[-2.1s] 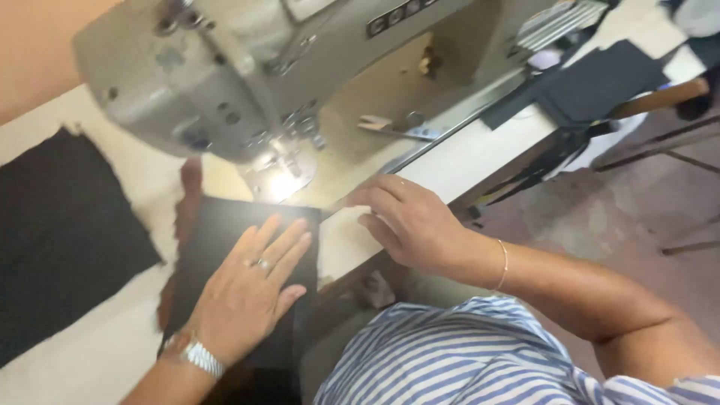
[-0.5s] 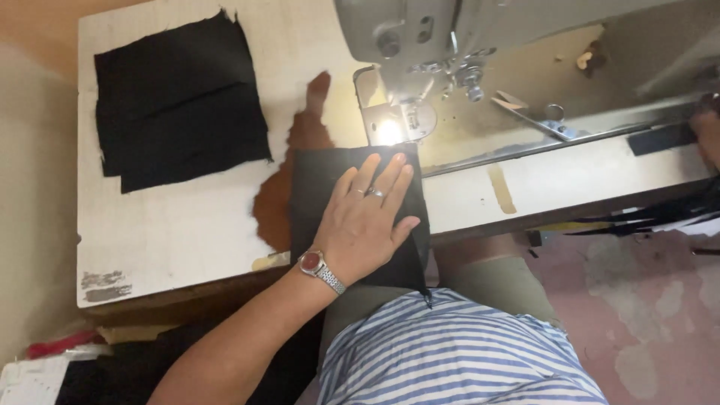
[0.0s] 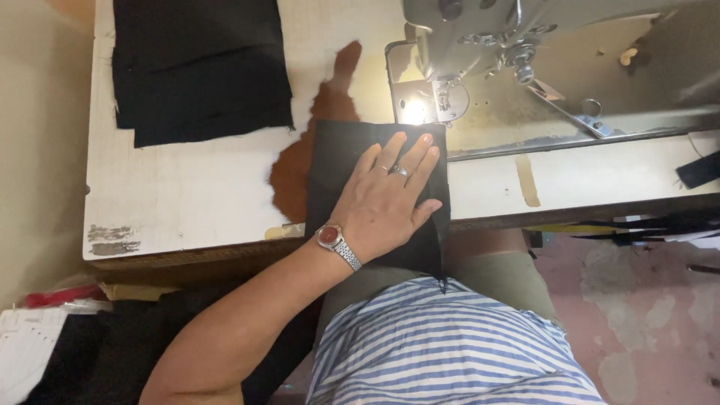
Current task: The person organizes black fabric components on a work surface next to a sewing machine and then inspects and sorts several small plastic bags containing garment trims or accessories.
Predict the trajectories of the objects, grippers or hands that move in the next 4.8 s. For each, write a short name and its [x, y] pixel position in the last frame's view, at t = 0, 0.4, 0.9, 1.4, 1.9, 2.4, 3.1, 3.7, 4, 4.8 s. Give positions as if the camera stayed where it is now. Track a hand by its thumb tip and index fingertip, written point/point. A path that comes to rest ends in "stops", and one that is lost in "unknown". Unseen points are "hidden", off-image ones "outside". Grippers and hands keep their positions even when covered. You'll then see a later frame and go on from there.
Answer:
black fabric panel with chalk lines: [379, 197] [376, 191] [380, 195] [378, 190] [378, 191] [378, 190] [389, 182] [397, 173] stops
left hand: [436, 201]/[434, 152] [437, 200]/[432, 151] [439, 202]/[432, 150] [414, 175]/[425, 180] [424, 175]/[423, 182] [427, 170]/[422, 182] [434, 220]/[453, 154] [443, 216]/[456, 136] [447, 212]/[456, 130] [435, 205]/[448, 156]

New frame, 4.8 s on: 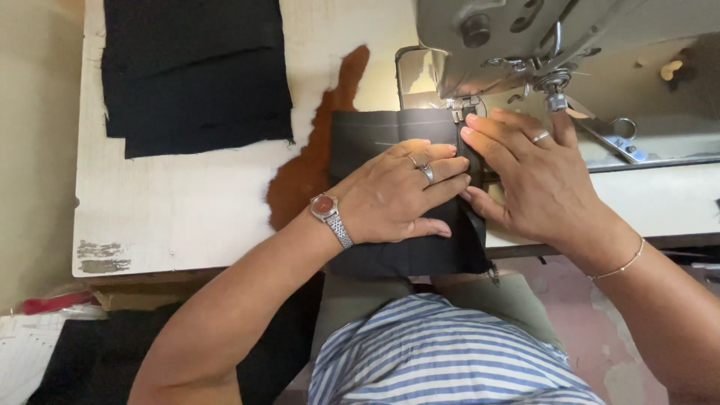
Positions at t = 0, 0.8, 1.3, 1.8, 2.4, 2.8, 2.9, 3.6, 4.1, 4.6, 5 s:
black fabric panel with chalk lines: [407, 191] [408, 192] [409, 193] [409, 190] [407, 186] [410, 189] [409, 189] [409, 187] [411, 181] [410, 148] [408, 125]
small metal magnetic seam guide: hidden [520, 123] [498, 115] [493, 113] stops
left hand: [447, 231]/[464, 181] [450, 227]/[455, 199] [450, 226]/[454, 198] [450, 225]/[455, 197] [462, 230]/[466, 233] [484, 267]/[479, 259] [483, 265]/[472, 259] [447, 296]/[473, 251] [444, 307]/[474, 243] [444, 277]/[476, 205] [439, 256]/[471, 181]
right hand: [462, 188]/[466, 133] [516, 139]/[512, 103] [498, 116]/[504, 101] [492, 115]/[496, 100] [502, 187]/[474, 178] [493, 226]/[478, 218] [493, 226]/[479, 219] [469, 199]/[472, 160] [463, 189]/[469, 143] [476, 161]/[470, 139] [481, 149]/[470, 133]

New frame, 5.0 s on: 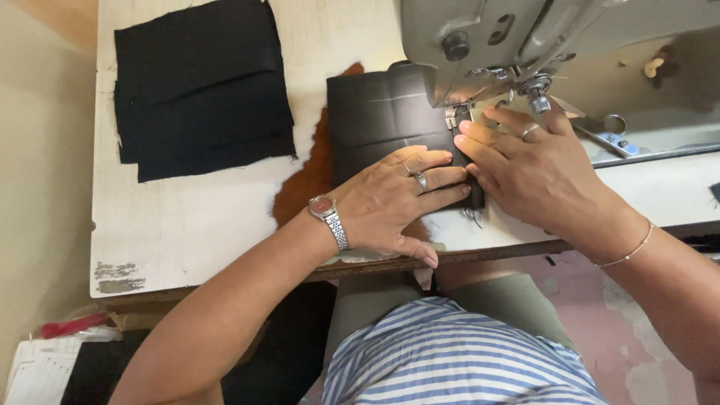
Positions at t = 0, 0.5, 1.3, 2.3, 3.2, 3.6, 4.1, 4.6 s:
black fabric panel with chalk lines: [402, 138] [395, 119] [388, 93] [367, 59] [362, 138] stops
black fabric panel with chalk lines: [204, 89] [204, 89] [204, 89] [204, 89] [204, 89] [195, 86] [125, 125] [305, 225]
left hand: [439, 262]/[465, 188] [438, 245]/[460, 171] [438, 228]/[454, 151] [416, 155]/[402, 112] [308, 93]/[260, 86] [270, 80]/[284, 75] [146, 160]/[151, 177] [362, 323]/[339, 286]
right hand: [473, 157]/[461, 143] [474, 167]/[467, 158] [454, 184]/[471, 152] [493, 199]/[492, 174] [495, 200]/[492, 185] [499, 197]/[496, 185] [488, 208]/[482, 198] [441, 242]/[437, 222]

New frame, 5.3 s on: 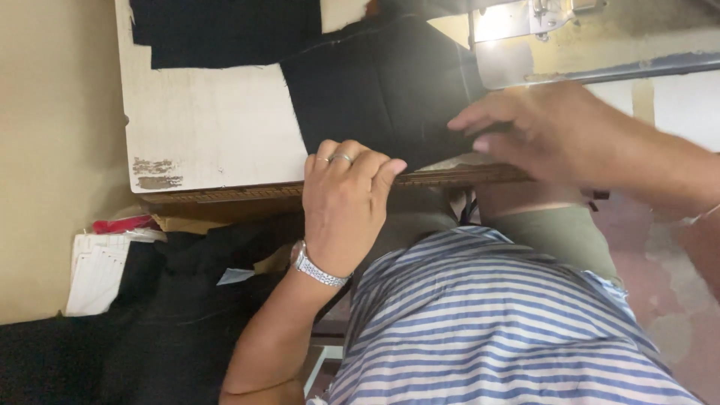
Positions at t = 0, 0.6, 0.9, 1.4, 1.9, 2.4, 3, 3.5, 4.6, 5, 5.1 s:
black fabric panel with chalk lines: [380, 99] [392, 97] [396, 99] [433, 140] [475, 122] [474, 115] [483, 97] [485, 84] [484, 57] [481, 30] [480, 26]
left hand: [402, 161]/[385, 173] [402, 150]/[380, 172] [411, 164]/[397, 112] [492, 151]/[524, 90] [532, 128]/[540, 41] [542, 114]/[541, 24] [545, 89]/[547, 22] [523, 131]/[541, 126] [509, 186]/[547, 120] [508, 165]/[544, 95] [506, 164]/[544, 91]
right hand: [482, 144]/[457, 126] [497, 129]/[479, 107] [497, 134]/[486, 91] [573, 105]/[572, 94] [562, 78]/[562, 32] [575, 53]/[575, 20] [585, 40]/[583, 15] [577, 179]/[577, 161] [553, 59]/[552, 35] [558, 53]/[555, 27] [558, 51]/[557, 25]

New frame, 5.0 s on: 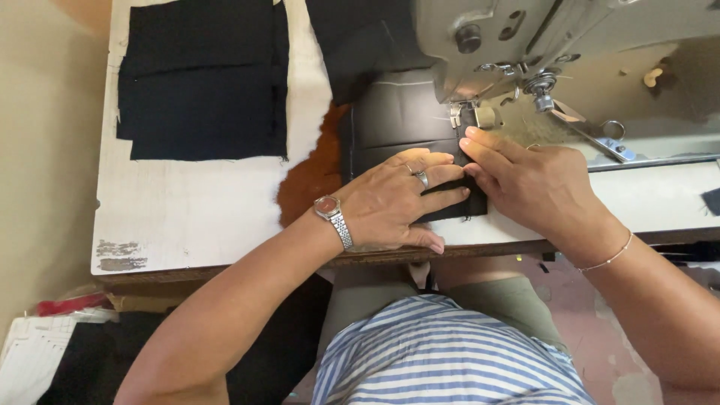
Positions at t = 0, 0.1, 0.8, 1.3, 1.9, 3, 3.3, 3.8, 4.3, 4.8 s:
black fabric panel with chalk lines: [413, 144] [411, 141] [403, 123] [399, 105] [381, 85] [381, 75] stops
black fabric panel with chalk lines: [202, 79] [202, 79] [202, 79] [202, 79] [202, 79] [210, 79] [210, 81] [183, 69] [261, 198] [325, 210]
left hand: [443, 248]/[465, 193] [442, 247]/[464, 191] [438, 230]/[463, 170] [435, 212]/[466, 160] [434, 177]/[447, 125] [261, 140]/[256, 118] [264, 129]/[250, 144] [138, 85]/[145, 63] [421, 210]/[397, 223] [368, 273]/[355, 262]
right hand: [471, 162]/[466, 144] [471, 161]/[467, 143] [457, 186]/[472, 153] [456, 188]/[474, 159] [453, 184]/[468, 137] [491, 208]/[494, 176] [489, 204]/[493, 179] [482, 208]/[486, 187] [512, 196]/[503, 175] [485, 213]/[460, 199]

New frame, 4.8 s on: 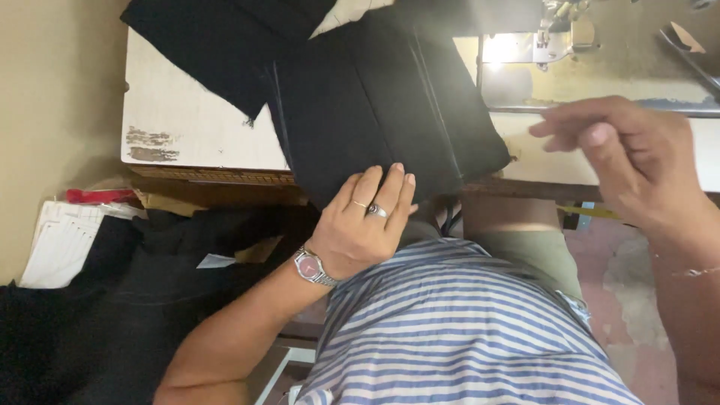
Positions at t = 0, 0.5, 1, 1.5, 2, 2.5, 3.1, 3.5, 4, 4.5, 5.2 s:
black fabric panel with chalk lines: [380, 118] [383, 96] [394, 92] [396, 93] [435, 147] [455, 137] [464, 135] [468, 123] [469, 113] [472, 115] [479, 76]
left hand: [421, 190]/[411, 176] [410, 170]/[388, 179] [399, 157]/[376, 172] [410, 139]/[448, 126] [503, 176]/[531, 106] [530, 174]/[541, 77] [542, 157]/[545, 53] [541, 142]/[550, 45] [512, 189]/[539, 158] [497, 216]/[540, 159] [509, 172]/[547, 104]
right hand: [582, 131]/[543, 119] [488, 182]/[465, 148] [517, 111]/[491, 115] [499, 124]/[503, 116] [575, 112]/[575, 97] [552, 98]/[554, 63] [564, 78]/[558, 45] [564, 72]/[561, 39] [541, 192]/[549, 163] [541, 113]/[548, 71] [566, 108]/[557, 77]

